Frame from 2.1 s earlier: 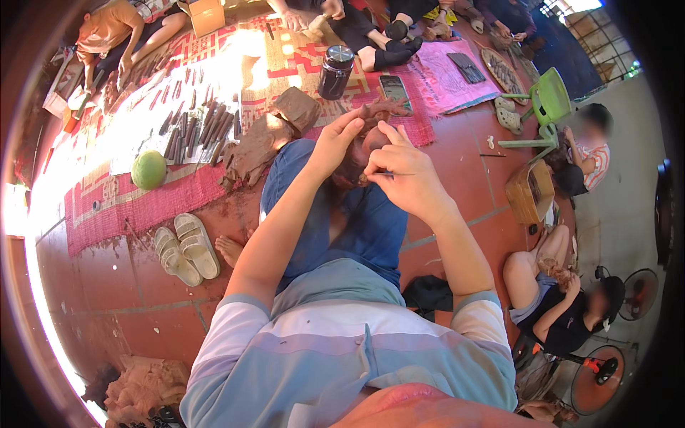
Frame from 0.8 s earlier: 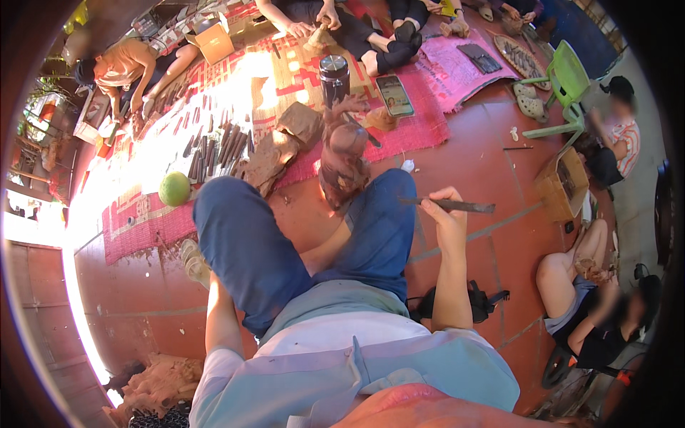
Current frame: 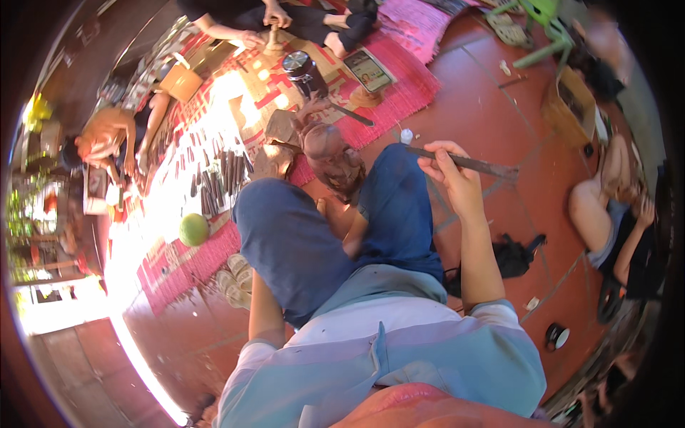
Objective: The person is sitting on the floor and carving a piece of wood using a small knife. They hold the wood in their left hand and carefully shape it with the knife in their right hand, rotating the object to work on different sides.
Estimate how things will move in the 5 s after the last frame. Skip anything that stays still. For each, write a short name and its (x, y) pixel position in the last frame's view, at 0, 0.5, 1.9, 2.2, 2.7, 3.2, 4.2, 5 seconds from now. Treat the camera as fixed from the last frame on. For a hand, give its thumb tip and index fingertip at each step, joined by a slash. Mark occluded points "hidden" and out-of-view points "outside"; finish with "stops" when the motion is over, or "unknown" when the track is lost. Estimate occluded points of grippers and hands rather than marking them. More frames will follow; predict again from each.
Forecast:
dark brown wooden figurine: (331, 153) (331, 153) (338, 144) (325, 143) (335, 139) (345, 144) (323, 157) (319, 157)
flat metal carving knife: (463, 163) (395, 188) (413, 177) (404, 171) (410, 187) (409, 193) (388, 211) (383, 196)
left hand: (275, 236)/(277, 237) (314, 146)/(288, 101) (346, 155)/(312, 96) (334, 156)/(291, 106) (348, 145)/(315, 99) (351, 141)/(320, 101) (320, 141)/(288, 108) (321, 142)/(289, 111)
right hand: (437, 153)/(429, 146) (362, 171)/(366, 166) (375, 160)/(381, 162) (366, 158)/(372, 159) (377, 162)/(386, 168) (374, 169)/(380, 167) (356, 180)/(361, 183) (349, 172)/(357, 172)

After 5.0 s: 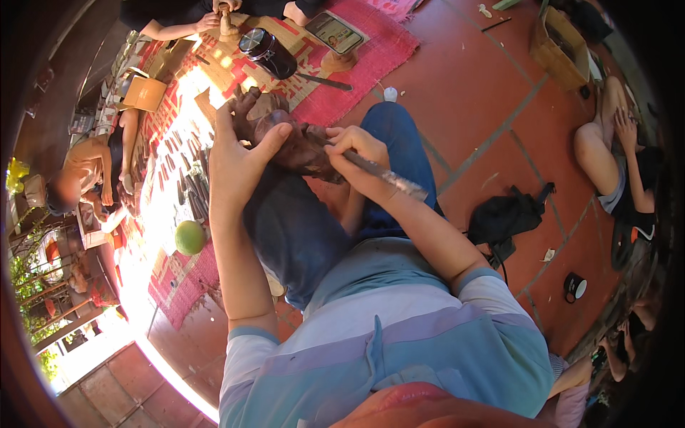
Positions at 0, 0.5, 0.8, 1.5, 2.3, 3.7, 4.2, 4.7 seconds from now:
flat metal carving knife: (375, 170) (380, 167) (376, 153) (368, 125) (353, 116) (351, 101) (359, 117) (365, 93)
right hand: (331, 151)/(339, 149) (335, 148)/(337, 146) (332, 145)/(334, 140) (333, 138)/(333, 132) (326, 134)/(328, 132) (321, 126)/(322, 122) (326, 132)/(326, 126) (324, 126)/(325, 118)

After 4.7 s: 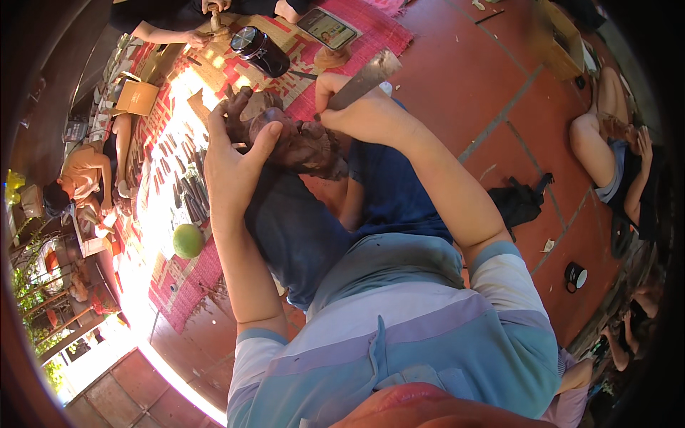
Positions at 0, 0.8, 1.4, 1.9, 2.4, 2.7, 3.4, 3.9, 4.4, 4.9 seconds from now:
flat metal carving knife: (359, 86) (337, 91) (308, 86) (336, 71) (338, 94) (326, 96) (380, 113) (360, 141) (389, 142) (424, 135)
left hand: (276, 124)/(233, 100) (274, 124)/(231, 100) (273, 123)/(232, 101) (279, 123)/(232, 98) (275, 123)/(230, 101) (274, 122)/(230, 100) (271, 123)/(230, 101) (271, 123)/(230, 101) (276, 124)/(233, 102) (282, 145)/(216, 116)
right hand: (318, 121)/(319, 113) (313, 128)/(313, 121) (302, 128)/(301, 117) (319, 116)/(324, 108) (306, 129)/(318, 120) (307, 127)/(315, 118) (330, 122)/(349, 119) (317, 139)/(331, 137) (335, 135)/(348, 138) (383, 126)/(391, 124)

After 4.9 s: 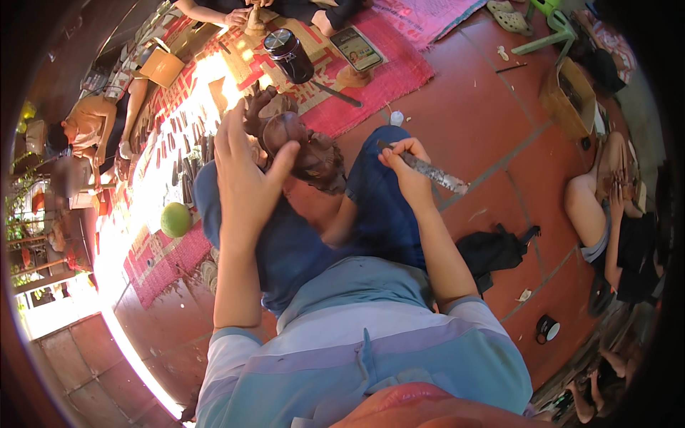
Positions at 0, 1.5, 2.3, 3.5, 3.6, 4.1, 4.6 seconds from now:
flat metal carving knife: (424, 169) (390, 176) (378, 197) (383, 194) (374, 185) (384, 192) (380, 178)
left hand: (293, 148)/(239, 105) (273, 70)/(269, 56) (276, 76)/(282, 84) (276, 78)/(280, 84) (275, 78)/(279, 84) (270, 80)/(274, 84) (267, 79)/(272, 85)
right hand: (387, 153)/(395, 153) (363, 161)/(360, 156) (342, 171)/(349, 171) (348, 166)/(354, 168) (337, 164)/(342, 163) (339, 163)/(345, 165) (342, 162)/(346, 160)

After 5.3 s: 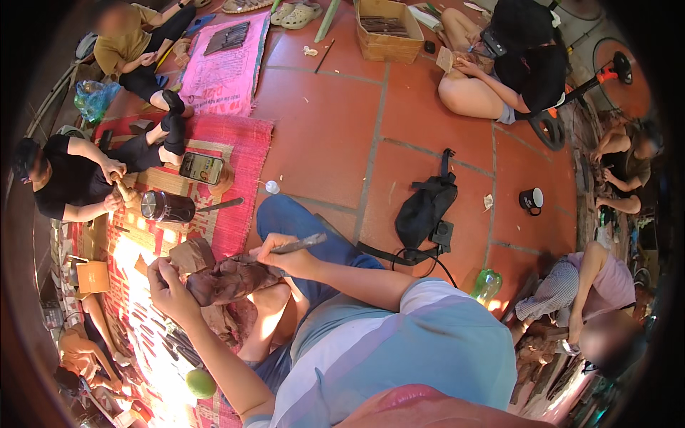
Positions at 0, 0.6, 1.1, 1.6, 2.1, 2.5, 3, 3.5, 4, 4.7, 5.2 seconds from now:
flat metal carving knife: (291, 247) (290, 250) (275, 258) (288, 248) (276, 252) (280, 250) (286, 247) (277, 250) (292, 238) (285, 250) (290, 251)
right hand: (259, 257)/(262, 258) (257, 261)/(256, 262) (250, 266)/(253, 266) (256, 260)/(260, 259) (248, 265)/(252, 264) (249, 263)/(253, 263) (251, 261)/(256, 261) (248, 266)/(251, 266) (256, 255)/(259, 254) (256, 262)/(260, 263) (261, 259)/(265, 261)

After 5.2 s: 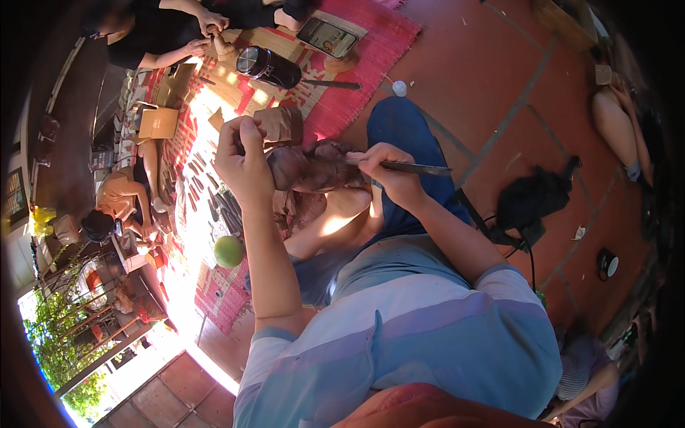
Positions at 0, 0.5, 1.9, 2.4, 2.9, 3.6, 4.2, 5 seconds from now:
flat metal carving knife: (402, 166) (385, 181) (394, 180) (399, 182) (402, 174) (394, 177) (395, 158) (380, 169)
right hand: (366, 158)/(370, 162) (347, 169)/(349, 163) (349, 170)/(352, 166) (355, 174)/(356, 170) (359, 164)/(362, 162) (342, 166)/(346, 163) (339, 160)/(346, 158) (339, 163)/(341, 160)

